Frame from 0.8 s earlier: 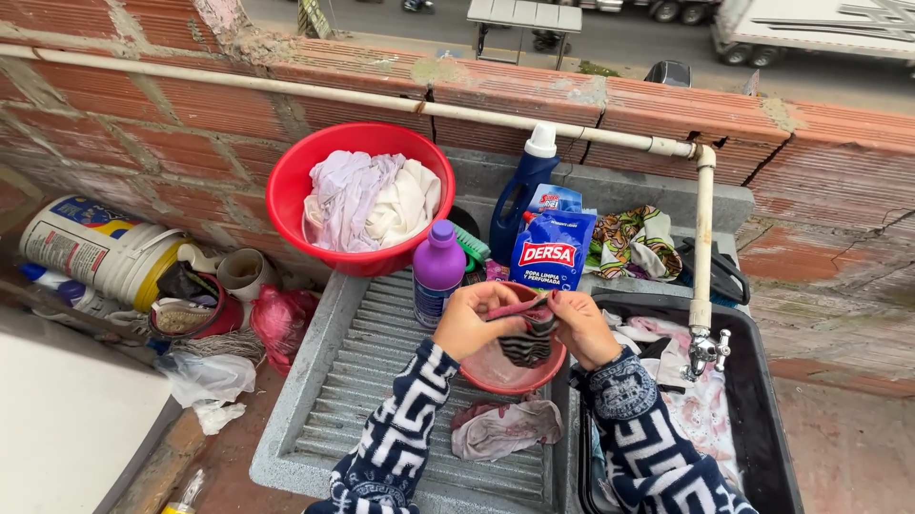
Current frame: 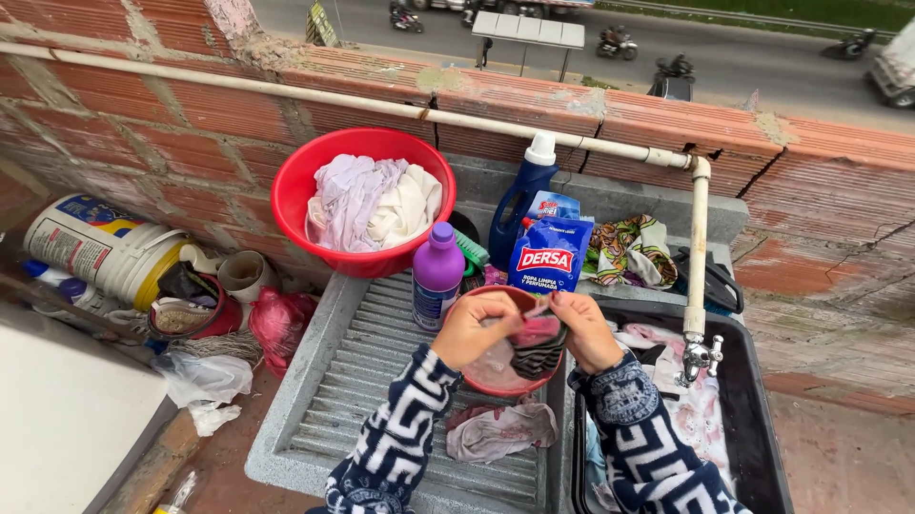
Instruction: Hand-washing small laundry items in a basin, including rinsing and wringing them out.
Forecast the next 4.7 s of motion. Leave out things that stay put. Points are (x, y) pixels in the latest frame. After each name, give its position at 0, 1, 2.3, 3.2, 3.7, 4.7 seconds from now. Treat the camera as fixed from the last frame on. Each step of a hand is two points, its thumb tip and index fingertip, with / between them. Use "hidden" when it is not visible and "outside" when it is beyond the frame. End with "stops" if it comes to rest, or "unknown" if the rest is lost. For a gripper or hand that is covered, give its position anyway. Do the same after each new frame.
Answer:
black, grey and pink striped sock: (535, 338) (522, 325) (488, 331) (426, 372) (415, 369) (433, 369)
small reddish plastic bowl: (506, 351) (506, 351) (506, 351) (499, 343) (512, 328) (519, 337)
left hand: (529, 324)/(524, 335) (518, 277)/(538, 280) (503, 312)/(508, 316) (403, 331)/(412, 366) (393, 335)/(404, 365) (400, 331)/(427, 369)
right hand: (548, 295)/(543, 316) (530, 330)/(515, 315) (510, 300)/(523, 267) (544, 361)/(550, 331) (564, 351)/(549, 309) (566, 363)/(581, 318)

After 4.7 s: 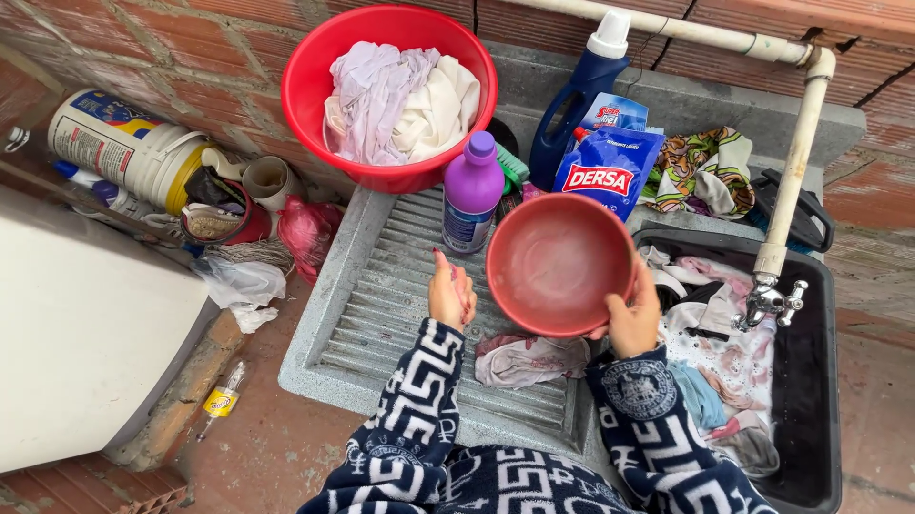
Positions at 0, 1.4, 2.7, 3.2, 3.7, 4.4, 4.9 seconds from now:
black, grey and pink striped sock: (463, 293) (548, 260) hidden hidden (589, 248) (547, 234) (539, 244)
left hand: (429, 251)/(458, 293) (464, 237)/(497, 216) (609, 228)/(621, 231) (574, 234)/(599, 221) (562, 209)/(582, 196) (509, 189)/(546, 183) (507, 199)/(539, 198)
right hand: (611, 295)/(634, 248) (618, 249)/(610, 234) (587, 248)/(604, 207) (611, 232)/(632, 198) (624, 214)/(641, 172) (618, 149)/(627, 137) (619, 140)/(624, 128)

